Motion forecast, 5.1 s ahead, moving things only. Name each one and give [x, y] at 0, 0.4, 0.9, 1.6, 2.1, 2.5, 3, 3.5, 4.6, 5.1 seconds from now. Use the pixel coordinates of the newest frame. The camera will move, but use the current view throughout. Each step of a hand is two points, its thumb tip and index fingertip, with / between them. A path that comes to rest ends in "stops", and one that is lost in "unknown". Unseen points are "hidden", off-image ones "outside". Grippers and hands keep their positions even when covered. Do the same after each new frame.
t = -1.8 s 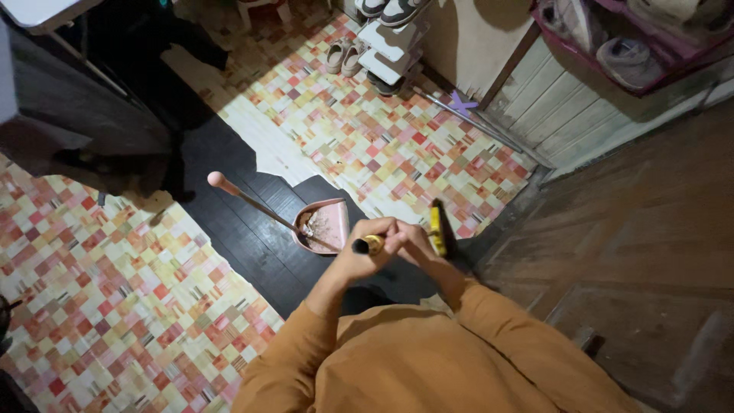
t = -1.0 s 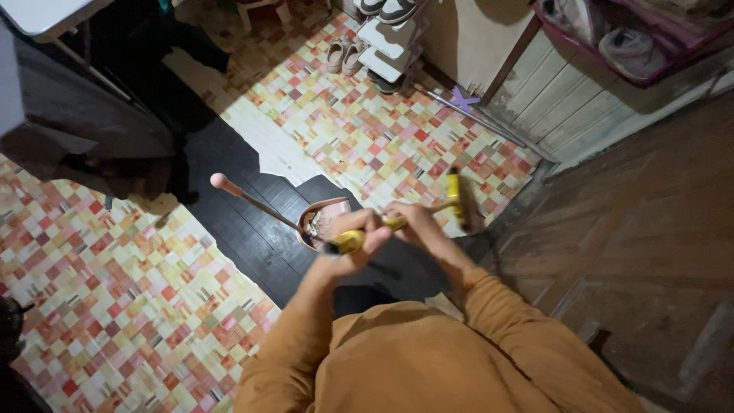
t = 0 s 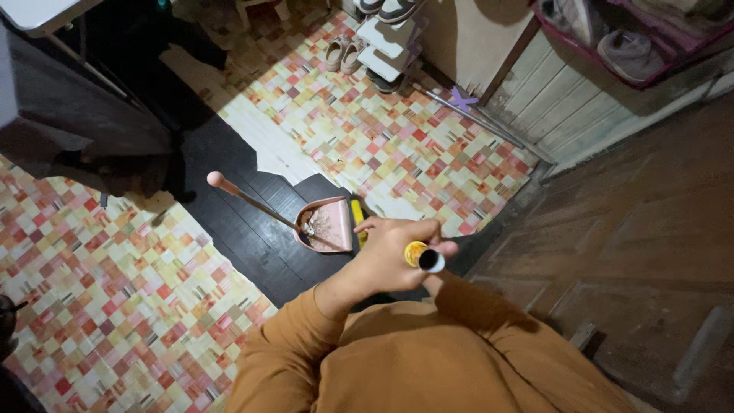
yellow broom with patterned handle: [376, 233] [407, 210] [454, 221] [407, 169] [443, 184] [423, 198] [382, 201] [429, 191] [382, 212] [444, 191]
left hand: [451, 250]/[425, 252] [395, 221]/[377, 233] [415, 242]/[404, 249] [469, 95]/[447, 110] [395, 157]/[393, 165] [407, 164]/[399, 178] [476, 171]/[455, 178] [396, 189]/[392, 204] [460, 197]/[433, 204] [408, 202]/[404, 215]
right hand: [371, 234]/[365, 227] [389, 210]/[382, 204] [421, 229]/[413, 216] [393, 160]/[392, 166] [404, 169]/[398, 168] [399, 186]/[396, 187] [394, 177]/[384, 175] [407, 193]/[401, 186] [400, 196]/[394, 195] [419, 195]/[414, 191]

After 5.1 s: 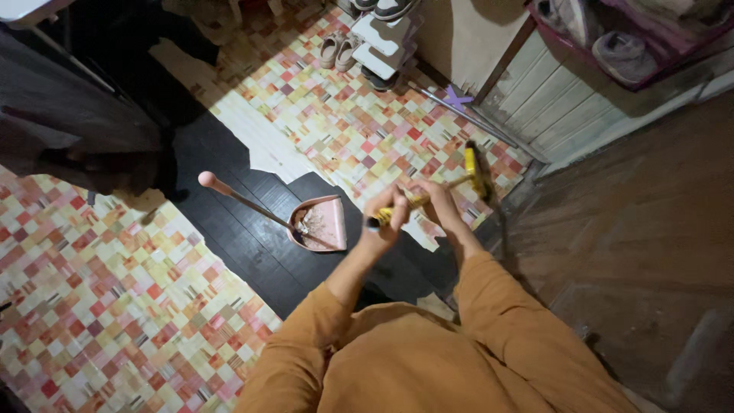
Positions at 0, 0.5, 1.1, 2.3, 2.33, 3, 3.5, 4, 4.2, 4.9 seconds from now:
yellow broom with patterned handle: [440, 190] [434, 209] [378, 205] [386, 201] [382, 203] [426, 194] [449, 219] [388, 222] [381, 221] [448, 222]
left hand: [405, 202]/[401, 215] [415, 216]/[407, 224] [439, 204]/[410, 211] [398, 182]/[385, 197] [404, 183]/[390, 198] [392, 196]/[386, 208] [423, 234]/[411, 243] [422, 223]/[404, 233] [445, 241]/[419, 247] [425, 253]/[414, 257]
right hand: [416, 194]/[410, 191] [412, 211]/[409, 207] [387, 188]/[379, 189] [371, 203]/[372, 197] [366, 202]/[370, 196] [404, 205]/[402, 196] [430, 229]/[422, 219] [378, 225]/[370, 220] [386, 237]/[373, 233] [424, 230]/[418, 226]

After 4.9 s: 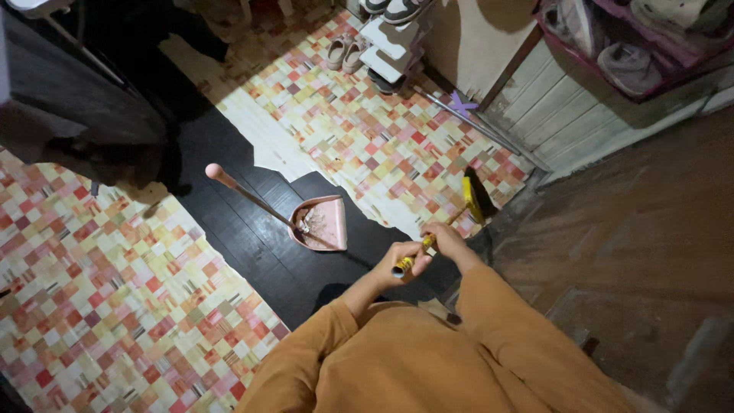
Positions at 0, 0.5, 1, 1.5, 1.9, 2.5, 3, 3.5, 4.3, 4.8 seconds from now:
yellow broom with patterned handle: [447, 224] [395, 198] [383, 206] [444, 219] [404, 212] [297, 189] [154, 217] [114, 206] [274, 177] [302, 166]
pink long-handled dustpan: [315, 224] [315, 224] [315, 224] [315, 224] [315, 224] [315, 224] [315, 224] [301, 219] [373, 195] [448, 184]
left hand: [425, 254]/[413, 258] [390, 160]/[379, 176] [431, 199]/[404, 203] [422, 231]/[412, 238] [405, 196]/[392, 208] [253, 182]/[274, 161] [57, 208]/[118, 188] [30, 203]/[94, 184] [248, 165]/[257, 155] [285, 153]/[290, 148]
right hand: [423, 232]/[417, 228] [376, 196]/[374, 193] [373, 202]/[369, 192] [415, 226]/[411, 217] [387, 202]/[385, 197] [297, 204]/[285, 190] [240, 185]/[224, 160] [273, 178]/[273, 175] [425, 126]/[431, 114] [504, 111]/[517, 111]

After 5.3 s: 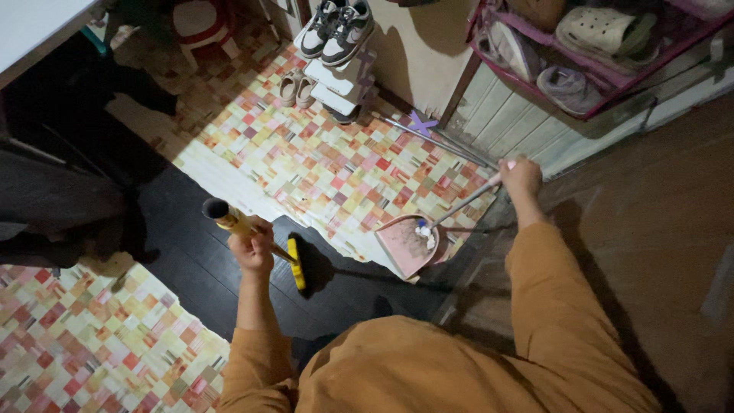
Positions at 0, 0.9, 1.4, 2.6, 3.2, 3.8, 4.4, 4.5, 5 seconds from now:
yellow broom with patterned handle: [271, 245] [288, 248] [345, 259] [333, 299] [393, 285] [343, 297] [343, 301] [343, 301] [315, 306]
pink long-handled dustpan: [415, 241] [406, 250] [397, 315] stops
left hand: [257, 236]/[266, 228] [285, 248]/[298, 235] [363, 267]/[362, 255] [372, 278]/[362, 265] [408, 282]/[408, 263] [379, 291]/[368, 275] [376, 294]/[365, 281] [373, 294]/[364, 281] [340, 298]/[327, 277]
right hand: [498, 155]/[514, 158] [474, 174]/[486, 151] [413, 283]/[406, 233] [401, 255]/[398, 252] [408, 325]/[419, 331] [404, 301]/[414, 313] [403, 304]/[411, 313] [405, 305]/[413, 314] [387, 282]/[389, 293]

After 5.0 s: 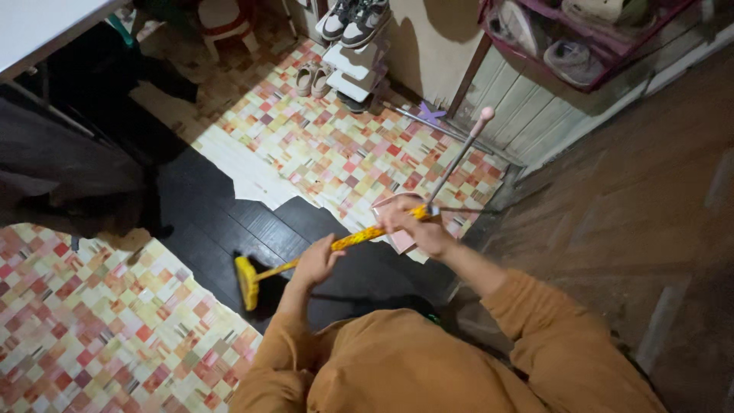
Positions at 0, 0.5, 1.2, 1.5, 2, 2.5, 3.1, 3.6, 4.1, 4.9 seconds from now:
yellow broom with patterned handle: [323, 249] [346, 242] [367, 226] [316, 247] [334, 255] [392, 221] [312, 244] [337, 247] [384, 220] [321, 262]
left hand: [346, 251]/[334, 233] [369, 244]/[358, 233] [367, 232]/[371, 222] [333, 251]/[328, 240] [350, 257]/[345, 241] [394, 232]/[397, 219] [330, 249]/[324, 238] [355, 249]/[347, 238] [387, 229]/[386, 215] [337, 260]/[330, 251]
right hand: [393, 216]/[395, 228] [399, 207]/[401, 219] [406, 255]/[413, 257] [388, 228]/[390, 235] [383, 240]/[385, 246] [412, 259]/[420, 256] [384, 230]/[385, 232] [390, 218]/[389, 219] [401, 235]/[408, 225] [372, 230]/[369, 230]

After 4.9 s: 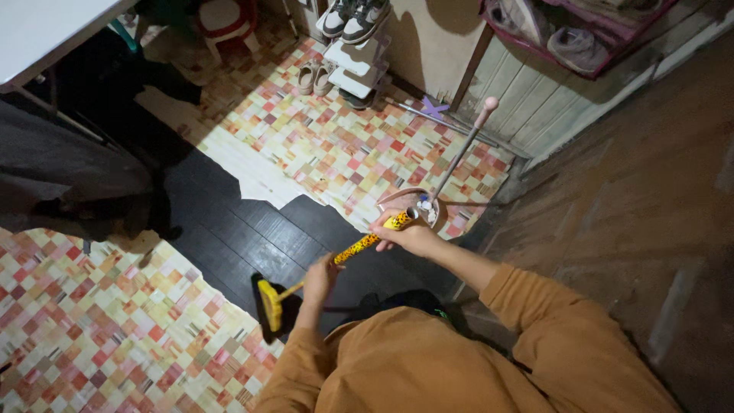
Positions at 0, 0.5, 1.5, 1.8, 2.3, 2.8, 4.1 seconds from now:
yellow broom with patterned handle: [328, 264] [365, 242] [323, 243] [324, 268] [375, 229] [368, 233] [388, 242]
left hand: [343, 262]/[337, 252] [374, 248]/[373, 235] [342, 246]/[336, 234] [346, 266]/[338, 255] [383, 236]/[382, 223] [371, 240]/[373, 224] [389, 249]/[392, 236]
right hand: [377, 231]/[374, 231] [394, 227]/[403, 229] [399, 210]/[396, 214] [377, 242]/[378, 242] [396, 238]/[402, 236] [433, 234]/[437, 237] [391, 308]/[416, 299]

